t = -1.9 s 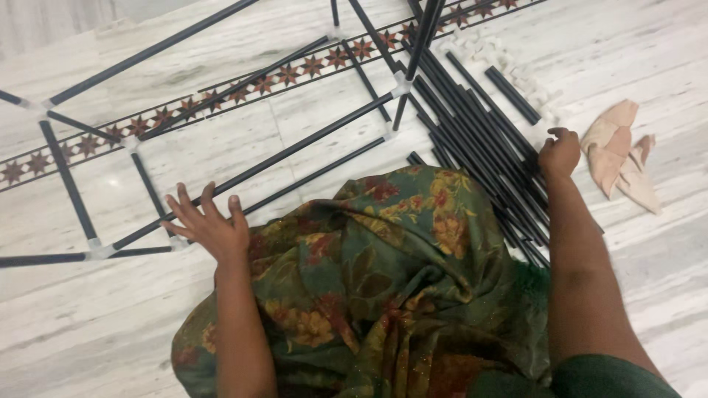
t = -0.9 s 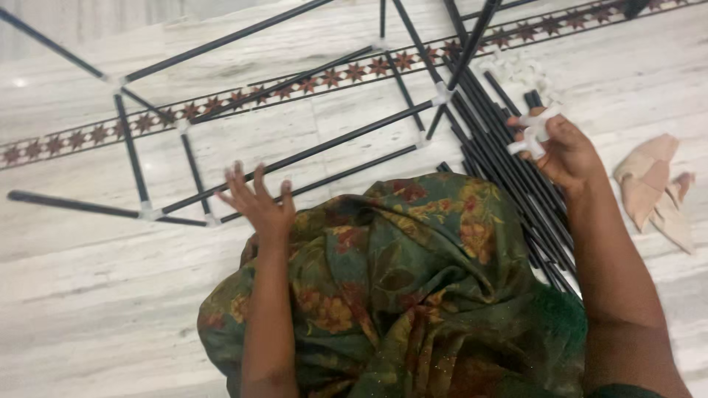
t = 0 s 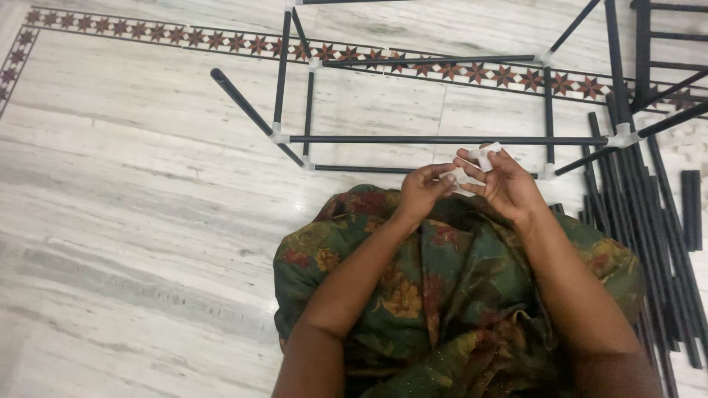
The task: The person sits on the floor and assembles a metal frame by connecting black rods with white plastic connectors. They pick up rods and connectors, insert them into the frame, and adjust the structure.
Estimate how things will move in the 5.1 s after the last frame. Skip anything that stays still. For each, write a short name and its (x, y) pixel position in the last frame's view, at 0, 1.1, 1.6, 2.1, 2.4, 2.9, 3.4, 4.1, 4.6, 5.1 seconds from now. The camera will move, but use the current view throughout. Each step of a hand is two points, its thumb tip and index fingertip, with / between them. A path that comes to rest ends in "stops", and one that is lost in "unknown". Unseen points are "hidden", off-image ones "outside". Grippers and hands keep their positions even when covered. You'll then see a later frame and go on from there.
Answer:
white plastic connector: (485, 156) (481, 176) (470, 184) (476, 180) (479, 168) (468, 165) (457, 171) (458, 170) (457, 165) (557, 142)
white plastic connector: (458, 180) (448, 171) (447, 171) (451, 171) (415, 153) (434, 182) (436, 185) (432, 179) (430, 175) (417, 170)
left hand: (450, 179)/(450, 164) (440, 171)/(440, 168) (435, 168)/(446, 175) (450, 175)/(449, 161) (422, 160)/(418, 145) (443, 170)/(450, 168) (450, 176)/(452, 169) (445, 171)/(444, 155) (448, 172)/(444, 162) (404, 143)/(390, 115)
right hand: (492, 155)/(484, 151) (460, 176)/(462, 160) (451, 182)/(456, 168) (455, 180)/(456, 168) (485, 171)/(469, 158) (469, 179)/(464, 163) (467, 187)/(457, 175) (463, 178)/(459, 162) (460, 175)/(462, 156) (562, 149)/(571, 127)

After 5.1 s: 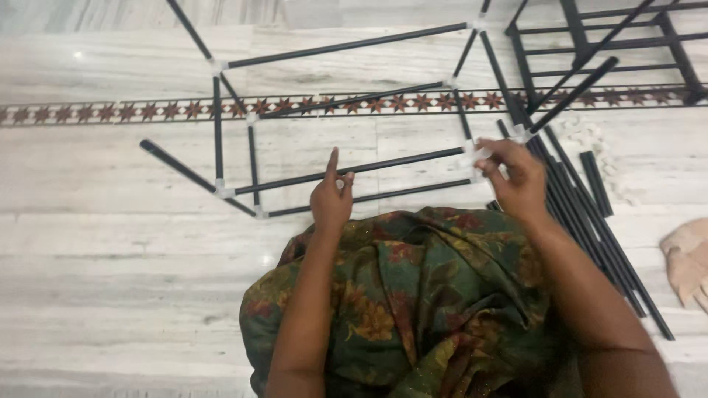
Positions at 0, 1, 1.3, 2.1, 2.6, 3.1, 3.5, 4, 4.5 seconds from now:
white plastic connector: (477, 155) (623, 51) (623, 49) (618, 52) (615, 54) (613, 55) (580, 73) stops
white plastic connector: (368, 195) (346, 189) (346, 188) (345, 187) (347, 185) (346, 185) (332, 189) (292, 188) (195, 172)
left hand: (352, 173)/(335, 150) (355, 176)/(349, 169) (354, 175)/(348, 169) (353, 175)/(347, 167) (352, 175)/(346, 166) (350, 175)/(345, 165) (319, 172)/(323, 153) (278, 185)/(302, 159) (213, 199)/(218, 160)
right hand: (484, 160)/(486, 141) (633, 56)/(644, 34) (638, 52)/(648, 32) (619, 63)/(638, 31) (582, 78)/(635, 39) (585, 71)/(626, 42) (532, 109)/(594, 72) (308, 196)/(300, 171) (236, 172)/(219, 150)

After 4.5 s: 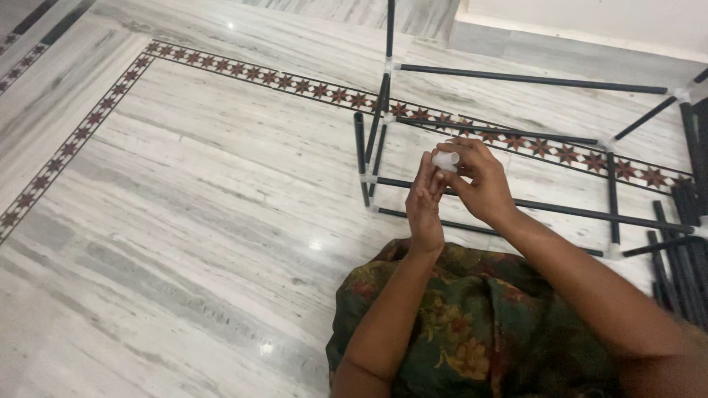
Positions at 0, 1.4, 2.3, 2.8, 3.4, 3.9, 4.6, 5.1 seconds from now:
black rod frame with white joints: (520, 149) (510, 146) (494, 147) (494, 141) (471, 144) (472, 144) (483, 129) (534, 154)
white plastic connector: (446, 161) (363, 122) (375, 100) stops
long black rod: hidden hidden hidden hidden outside outside outside (634, 193)
left hand: (420, 188)/(423, 154) (362, 157)/(357, 139) (352, 163)/(352, 158) (501, 200)/(490, 171) (480, 189)/(479, 180) (478, 188)/(478, 178) (488, 182)/(487, 172) (433, 167)/(408, 151)
right hand: (443, 170)/(439, 146) (359, 130)/(348, 106) (614, 234)/(625, 216) (624, 236)/(628, 220) outside outside outside outside

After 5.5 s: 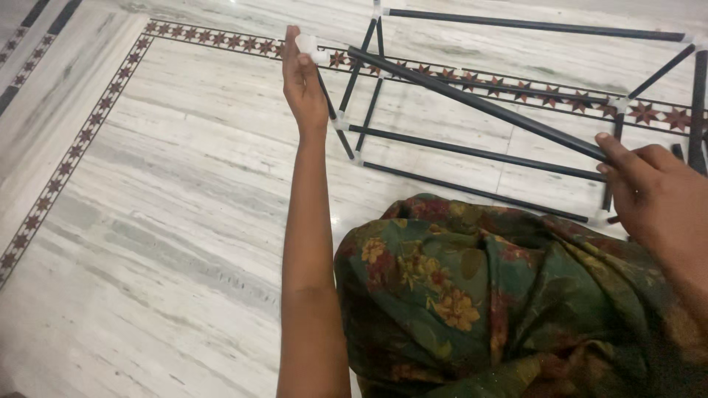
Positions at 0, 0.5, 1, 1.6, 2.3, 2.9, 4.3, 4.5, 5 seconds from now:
black rod frame with white joints: (503, 99) (520, 103) (519, 104) (526, 105) (524, 103) (535, 95) stops
long black rod: (509, 115) (508, 126) (507, 128) (519, 93) (549, 98) (522, 97) (548, 94) (553, 93) (566, 87)
left hand: (305, 59)/(296, 33) (308, 51)/(312, 31) (308, 52)/(314, 34) (314, 49)/(317, 33) (300, 52)/(284, 34) outside outside outside outside
right hand: (610, 172)/(608, 145) (584, 174)/(579, 142) (583, 172)/(578, 139) (615, 127)/(617, 98) outside outside outside outside outside

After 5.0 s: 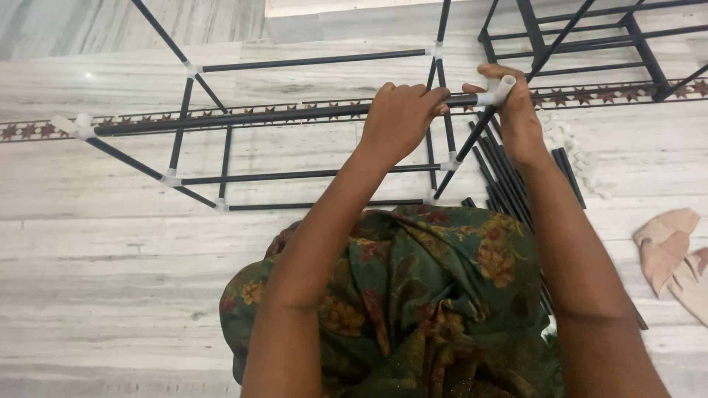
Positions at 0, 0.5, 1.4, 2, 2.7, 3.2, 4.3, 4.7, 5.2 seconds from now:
black rod frame with white joints: (312, 119) (311, 115) (298, 124) (298, 122) (321, 125) (288, 118) (201, 145) (208, 136) (282, 105)
white plastic connector: (497, 93) (499, 97) (469, 110) (465, 114) (506, 107) stops
long black rod: (288, 115) (287, 111) (234, 131) (234, 131) (234, 131) (234, 131) (234, 131) (234, 131) hidden
left hand: (449, 112)/(443, 98) (444, 110)/(445, 97) (466, 154)/(460, 133) (464, 152)/(467, 138) (322, 187)/(304, 162) (338, 190)/(299, 162) (163, 242)/(139, 231) (130, 227)/(112, 218) (182, 190)/(178, 177)
right hand: (523, 90)/(496, 76) (526, 109)/(487, 78) (497, 117)/(467, 90) (475, 110)/(463, 96) (444, 180)/(452, 165) (398, 193)/(410, 180) (330, 186)/(305, 173) (307, 222)/(289, 221) (247, 206)/(239, 194)

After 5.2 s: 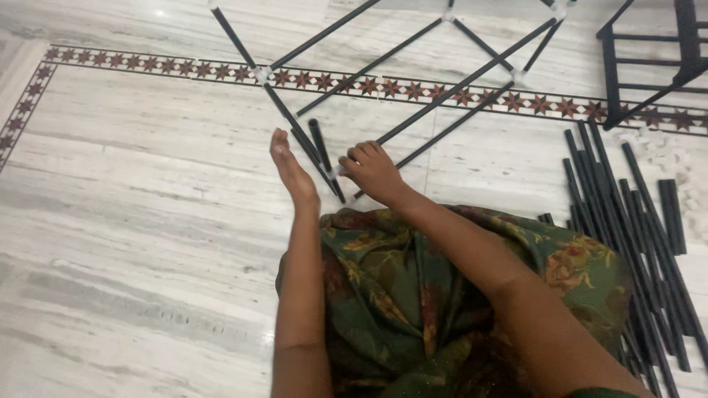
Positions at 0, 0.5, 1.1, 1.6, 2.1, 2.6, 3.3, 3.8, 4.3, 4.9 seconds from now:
black rod frame with white joints: (404, 77) (389, 72) (439, 94) (455, 104) (474, 87) (464, 84) (465, 84) (454, 90) (463, 82) (463, 82)
short black rods: (674, 217) (674, 217) (674, 217) (674, 217) (680, 201) (653, 225) (691, 207) (669, 231) stops
white plastic connector: hidden hidden hidden hidden hidden hidden hidden (693, 212) (694, 200) (441, 182)
left hand: (282, 149)/(278, 135) (304, 154)/(286, 143) (295, 151)/(276, 142) (320, 161)/(274, 146) (325, 166)/(282, 153) (340, 162)/(299, 146) (328, 161)/(301, 150) (337, 168)/(316, 151) (358, 163)/(340, 148) (432, 177)/(433, 164)
right hand: (342, 178)/(339, 163) (441, 111)/(443, 84) (453, 155)/(456, 145) (522, 169)/(533, 154) (671, 225)/(695, 219) (639, 250)/(664, 239) (668, 230)/(672, 232) (683, 216)/outside (674, 200)/(691, 198) (454, 192)/(448, 164)

